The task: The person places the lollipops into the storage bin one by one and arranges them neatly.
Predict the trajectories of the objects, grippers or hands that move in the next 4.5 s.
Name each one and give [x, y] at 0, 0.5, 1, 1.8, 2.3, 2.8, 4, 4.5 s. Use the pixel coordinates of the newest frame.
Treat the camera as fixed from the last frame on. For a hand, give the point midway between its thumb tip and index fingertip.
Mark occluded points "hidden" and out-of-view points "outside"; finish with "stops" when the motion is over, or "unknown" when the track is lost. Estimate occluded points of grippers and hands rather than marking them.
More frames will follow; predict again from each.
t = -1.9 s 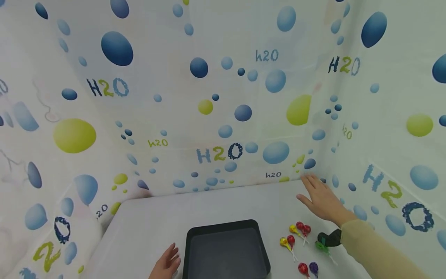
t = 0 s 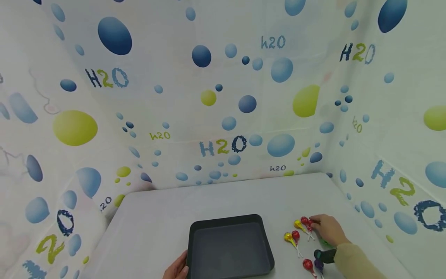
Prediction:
red lollipop: [309, 226] [315, 218] [253, 209] [204, 235] stops
right hand: [305, 223] [308, 214] [246, 205] [197, 233] [199, 232] [200, 230] [304, 209] [298, 220]

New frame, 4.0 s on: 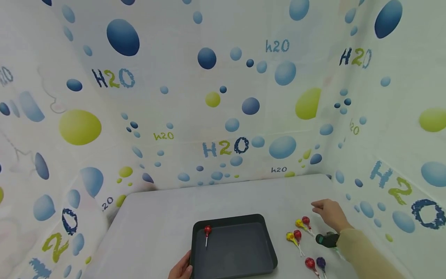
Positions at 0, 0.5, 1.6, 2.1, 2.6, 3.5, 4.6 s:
red lollipop: [307, 222] [305, 220] [303, 199] [254, 205] [221, 228] [216, 232] [218, 231]
right hand: [306, 209] [300, 220] [295, 199] [246, 203] [214, 227] [209, 228] [260, 193]

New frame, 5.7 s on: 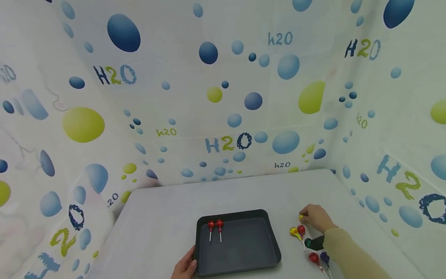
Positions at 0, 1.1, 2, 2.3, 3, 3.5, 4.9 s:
yellow lollipop: [302, 218] [237, 215] [228, 226] stops
red lollipop: [302, 231] [302, 231] [302, 231] [302, 231] [302, 231] [302, 231] [305, 220]
right hand: [296, 218] [230, 212] [221, 225] [220, 224] [223, 220] [278, 196] [297, 216]

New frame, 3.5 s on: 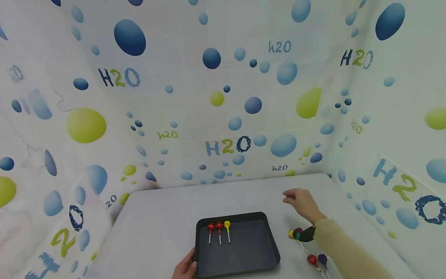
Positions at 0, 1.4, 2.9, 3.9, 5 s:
red lollipop: [299, 232] [302, 221] [235, 226] stops
right hand: [276, 198] [295, 218] [229, 223] [234, 218] [328, 227]

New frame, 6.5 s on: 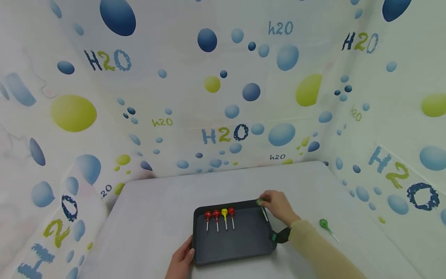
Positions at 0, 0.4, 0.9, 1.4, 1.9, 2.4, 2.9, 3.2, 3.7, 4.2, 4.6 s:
green lollipop: [261, 205] [241, 211] stops
green lollipop: [325, 225] [325, 225] [325, 225] [325, 225] [325, 225] [325, 225] [325, 225] [324, 225] [323, 223] [295, 201] [256, 202]
right hand: [255, 201] [234, 208] [234, 210] [234, 210] [242, 201] [292, 195] [318, 210] [317, 222] [316, 220] [287, 200] [249, 199]

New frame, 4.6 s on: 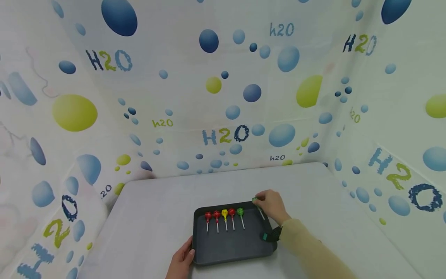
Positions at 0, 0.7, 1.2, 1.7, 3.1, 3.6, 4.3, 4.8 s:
green lollipop: [256, 203] [248, 213] stops
yellow lollipop: [290, 223] [290, 223] [290, 223] [290, 223] [290, 223] [290, 223] [289, 222] [287, 212]
right hand: [250, 200] [243, 213] [242, 211] [242, 212] [290, 208] [284, 220] [282, 221] [279, 210]

